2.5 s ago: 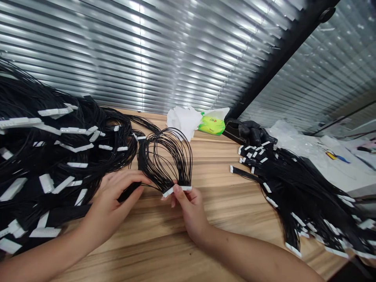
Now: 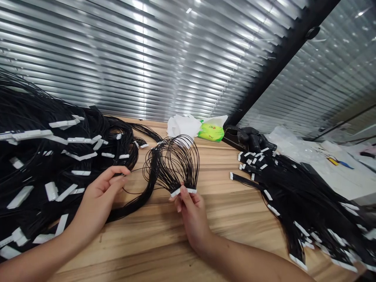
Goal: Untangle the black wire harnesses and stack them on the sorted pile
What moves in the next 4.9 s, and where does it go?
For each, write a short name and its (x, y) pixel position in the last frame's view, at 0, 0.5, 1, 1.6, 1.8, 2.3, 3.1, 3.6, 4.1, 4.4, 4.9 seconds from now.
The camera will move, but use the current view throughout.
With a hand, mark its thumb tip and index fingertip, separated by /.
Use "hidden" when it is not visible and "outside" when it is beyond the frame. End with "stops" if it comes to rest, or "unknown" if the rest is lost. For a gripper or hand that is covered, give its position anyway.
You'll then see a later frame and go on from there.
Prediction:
black wire harness with white connectors: (173, 164) (170, 166) (168, 167) (163, 170) (162, 170) (164, 169) (164, 171) (163, 179) (150, 193) stops
left hand: (130, 175)/(129, 174) (143, 197)/(150, 187) (143, 197)/(151, 195) (149, 188)/(145, 193) (148, 188)/(145, 195) (143, 186)/(144, 189) (136, 178)/(134, 190) (138, 188)/(134, 172) (134, 177)/(142, 167) (134, 188)/(142, 171) (136, 186)/(145, 172)
right hand: (182, 184)/(175, 192) (178, 186)/(172, 192) (179, 186)/(171, 193) (171, 190)/(167, 202) (170, 190)/(166, 199) (172, 189)/(168, 200) (172, 190)/(167, 201) (175, 198)/(167, 201) (174, 207)/(168, 217) (177, 212)/(172, 230) (180, 207)/(177, 230)

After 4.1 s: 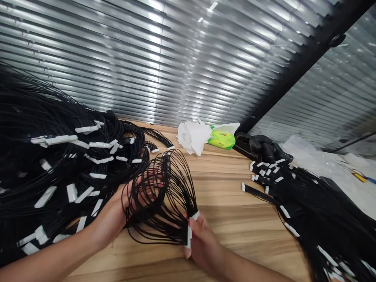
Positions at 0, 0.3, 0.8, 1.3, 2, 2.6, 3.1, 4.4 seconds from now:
black wire harness with white connectors: (163, 201) (162, 204) (164, 203) (171, 212) (168, 189) (173, 177) stops
left hand: (148, 183)/(155, 172) (147, 193)/(155, 176) (150, 192)/(158, 177) (134, 228)/(158, 190) (141, 197)/(166, 183) (138, 176)/(169, 177) (154, 205)/(160, 174) (145, 180)/(145, 187)
right hand: (190, 218)/(181, 227) (192, 224)/(186, 243) (196, 219)/(191, 243) (204, 213)/(209, 239) (195, 195)/(196, 211) (192, 194)/(193, 206) (191, 195)/(191, 206) (187, 199)/(182, 213)

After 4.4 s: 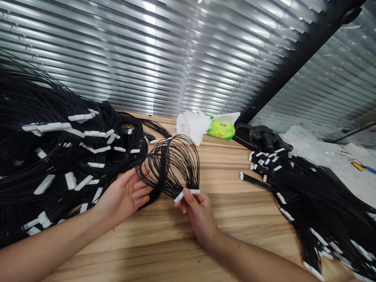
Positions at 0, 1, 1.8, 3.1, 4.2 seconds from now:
left hand: (142, 169)/(142, 175) (146, 197)/(149, 188) (159, 191)/(160, 178) (158, 196)/(160, 177) (150, 184)/(157, 170)

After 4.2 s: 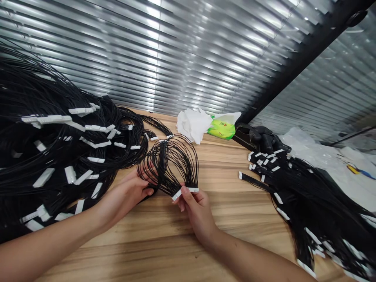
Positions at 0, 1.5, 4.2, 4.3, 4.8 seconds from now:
black wire harness with white connectors: (170, 164) (172, 167) (143, 189) (143, 190) (175, 161)
left hand: (150, 181)/(157, 166) (157, 194)/(155, 197) (164, 185)/(167, 191) (166, 190)/(169, 194) (157, 193)/(159, 191)
right hand: (182, 185)/(177, 195) (179, 188)/(173, 191) (172, 203)/(165, 212) (172, 202)/(166, 213) (187, 181)/(179, 187)

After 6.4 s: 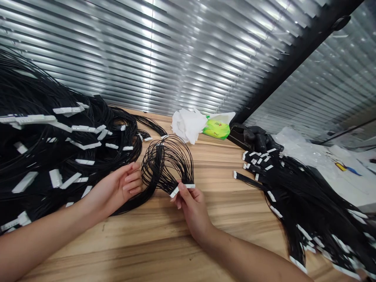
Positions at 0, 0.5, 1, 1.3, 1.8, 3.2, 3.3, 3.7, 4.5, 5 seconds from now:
black wire harness with white connectors: (169, 164) (168, 163) (168, 164) (169, 164) (166, 166) (171, 165) (170, 165) (168, 166) (163, 169) (163, 170)
left hand: (138, 167)/(133, 172) (140, 168)/(135, 173) (140, 168)/(139, 169) (146, 174)/(147, 162) (137, 164)/(132, 173) (147, 182)/(146, 162) (147, 182)/(146, 162) (138, 167)/(136, 170) (134, 163)/(126, 174) (136, 164)/(127, 174)
right hand: (180, 182)/(174, 191) (179, 182)/(173, 190) (178, 182)/(172, 190) (178, 183)/(171, 186) (176, 185)/(168, 187) (179, 182)/(173, 186) (179, 182)/(172, 187) (177, 184)/(171, 187) (169, 189)/(165, 190) (170, 188)/(165, 190)

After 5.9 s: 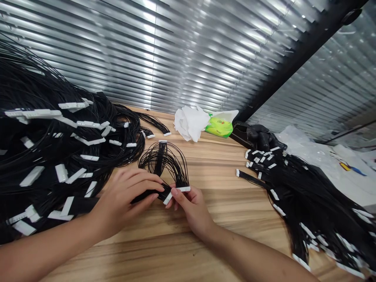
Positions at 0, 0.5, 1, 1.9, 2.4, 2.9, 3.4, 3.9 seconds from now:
black wire harness with white connectors: (165, 168) (159, 173) (158, 173) (152, 185) (152, 180) (154, 175) (165, 167) (158, 174)
left hand: (155, 193)/(162, 191) (150, 184)/(154, 184) (154, 194)/(165, 188) (137, 157)/(131, 172) (156, 190)/(161, 189) (156, 192)/(154, 196) (153, 194)/(162, 191) (155, 194)/(163, 188)
right hand: (171, 187)/(167, 191) (168, 192)/(164, 196) (167, 195)/(164, 201) (164, 199)/(162, 203) (165, 199)/(161, 205) (166, 197)/(164, 208) (175, 183)/(169, 189) (168, 191)/(165, 200)

